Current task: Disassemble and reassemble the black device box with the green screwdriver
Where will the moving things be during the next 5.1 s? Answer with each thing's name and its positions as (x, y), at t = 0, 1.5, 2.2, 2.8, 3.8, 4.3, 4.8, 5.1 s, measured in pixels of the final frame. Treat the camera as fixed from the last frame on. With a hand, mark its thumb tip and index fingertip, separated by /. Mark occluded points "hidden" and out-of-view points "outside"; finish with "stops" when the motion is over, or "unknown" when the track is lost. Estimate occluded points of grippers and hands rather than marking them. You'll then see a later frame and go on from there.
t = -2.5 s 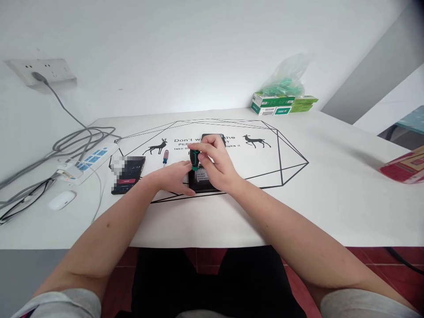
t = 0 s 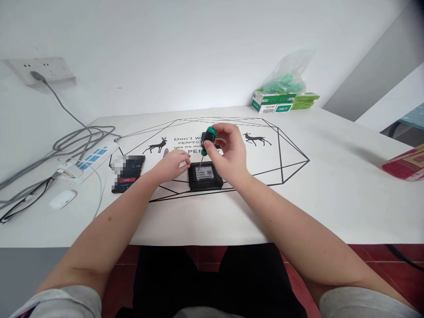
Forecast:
green and black screwdriver: (207, 144) (244, 142) (243, 152) stops
small red and blue screwdriver: (166, 153) (166, 153) (170, 151) (174, 146) (177, 148) (172, 153) (175, 157) (176, 158)
left hand: (189, 165)/(189, 169) (168, 153)/(164, 156) (170, 136)/(168, 143) (177, 142)/(168, 132) (182, 148)/(175, 133) (174, 148)/(167, 140) (180, 152)/(170, 144) (180, 153)/(172, 144)
right hand: (206, 142)/(211, 129) (241, 149)/(242, 142) (208, 190)/(197, 165) (207, 193)/(195, 167) (206, 194)/(194, 165) (207, 193)/(195, 164) (211, 193)/(193, 166) (211, 192)/(194, 165)

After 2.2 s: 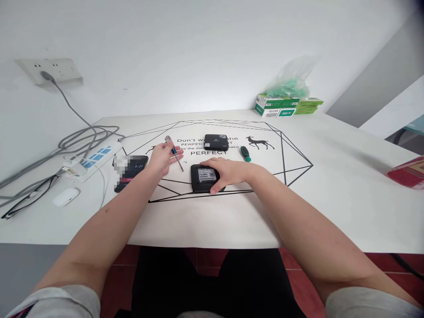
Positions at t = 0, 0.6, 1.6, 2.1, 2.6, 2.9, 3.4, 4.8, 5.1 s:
small red and blue screwdriver: (174, 152) (178, 147) (181, 149) (175, 154) (178, 158) (179, 159) (178, 160) (173, 155) (173, 155)
black device cover with label: (207, 178) (206, 177) (206, 177) (206, 177) (205, 178) (206, 178) (206, 177) (208, 166) (208, 165)
black device case shell: (207, 183) (206, 182) (206, 183) (206, 182) (205, 184) (205, 184) (205, 182) (209, 170) (209, 170)
left hand: (173, 137)/(171, 144) (180, 143)/(172, 133) (185, 149)/(178, 135) (177, 149)/(170, 141) (182, 153)/(173, 145) (183, 154)/(175, 145) (183, 156)/(174, 144) (205, 183)/(203, 155) (204, 183)/(199, 150)
right hand: (210, 192)/(199, 167) (209, 195)/(197, 168) (208, 195)/(197, 167) (209, 195)/(197, 166) (213, 195)/(195, 167) (213, 194)/(196, 167) (210, 194)/(196, 166) (204, 180)/(201, 163) (205, 176)/(199, 158)

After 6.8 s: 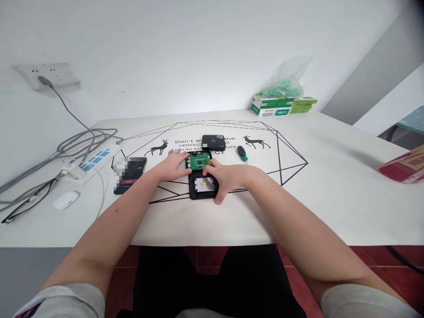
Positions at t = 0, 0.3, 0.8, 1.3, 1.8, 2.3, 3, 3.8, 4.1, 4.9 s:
green and black screwdriver: (242, 155) (242, 155) (242, 155) (242, 155) hidden hidden hidden (249, 150) (200, 151) (194, 158)
green circuit board: (198, 161) (194, 163) (197, 166) (193, 163) (202, 158) (235, 160) (230, 163) stops
left hand: (191, 171)/(190, 156) (191, 171)/(191, 154) (191, 170)/(191, 158) (186, 160)/(192, 154) (189, 156)/(196, 152) (191, 169)/(190, 154) (193, 168)/(193, 154) (200, 196)/(198, 182) stops
right hand: (217, 204)/(205, 177) (197, 163)/(192, 161) (192, 162)/(190, 162) (195, 158)/(195, 158) (213, 152)/(214, 151) (234, 153)/(238, 149) (233, 157)/(234, 155) (243, 149)/(248, 138) (198, 148)/(199, 129) (187, 158)/(191, 142)

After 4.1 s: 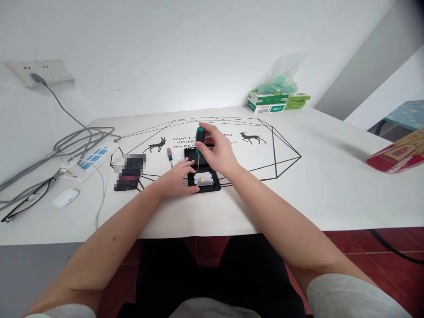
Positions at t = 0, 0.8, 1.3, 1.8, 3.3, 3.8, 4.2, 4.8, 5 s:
green and black screwdriver: (199, 144) (195, 151) stops
right hand: (197, 144)/(197, 125) (186, 154)/(190, 138) (188, 148)/(187, 142) (197, 140)/(188, 141) (188, 149)/(191, 141) (198, 143)/(186, 139) (195, 144)/(191, 141) (198, 148)/(189, 137) (203, 145)/(188, 138)

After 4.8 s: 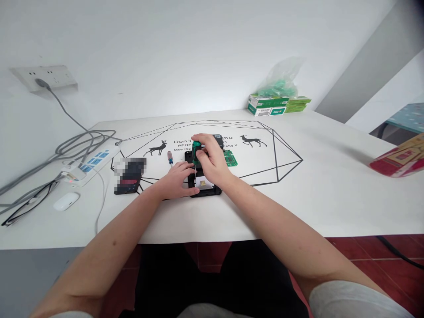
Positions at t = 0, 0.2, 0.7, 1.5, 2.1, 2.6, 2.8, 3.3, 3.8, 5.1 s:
green and black screwdriver: (196, 155) (195, 156) (198, 154) (195, 154) (195, 153) (195, 155) (195, 154) (198, 150) (201, 146) (195, 159)
left hand: (198, 191)/(199, 176) (198, 191)/(199, 175) (197, 190)/(199, 171) (197, 189)/(197, 175) (197, 189)/(198, 174) (197, 189)/(197, 175) (197, 189)/(196, 175) (192, 180)/(195, 177) (184, 166)/(186, 168) (196, 193)/(200, 179)
right hand: (199, 151)/(189, 140) (203, 148)/(188, 142) (188, 154)/(194, 142) (204, 149)/(190, 141) (190, 155)/(196, 141) (204, 149)/(189, 141) (205, 149)/(191, 141) (194, 150)/(198, 138) (196, 147)/(203, 134) (189, 161)/(191, 149)

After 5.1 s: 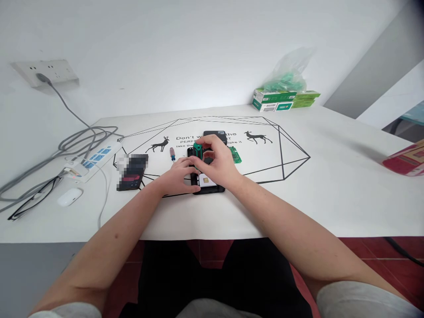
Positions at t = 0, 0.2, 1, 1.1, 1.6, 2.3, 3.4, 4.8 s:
left hand: (198, 190)/(203, 176) (198, 189)/(199, 178) (198, 190)/(200, 177) (198, 190)/(200, 177) (198, 190)/(200, 176) (198, 190)/(200, 177) (195, 181)/(201, 165) (195, 180)/(199, 167)
right hand: (192, 158)/(194, 145) (189, 161)/(197, 151) (200, 149)/(193, 147) (200, 148)/(191, 148) (192, 161)/(201, 149) (203, 149)/(190, 148) (207, 148)/(194, 145) (201, 152)/(198, 145)

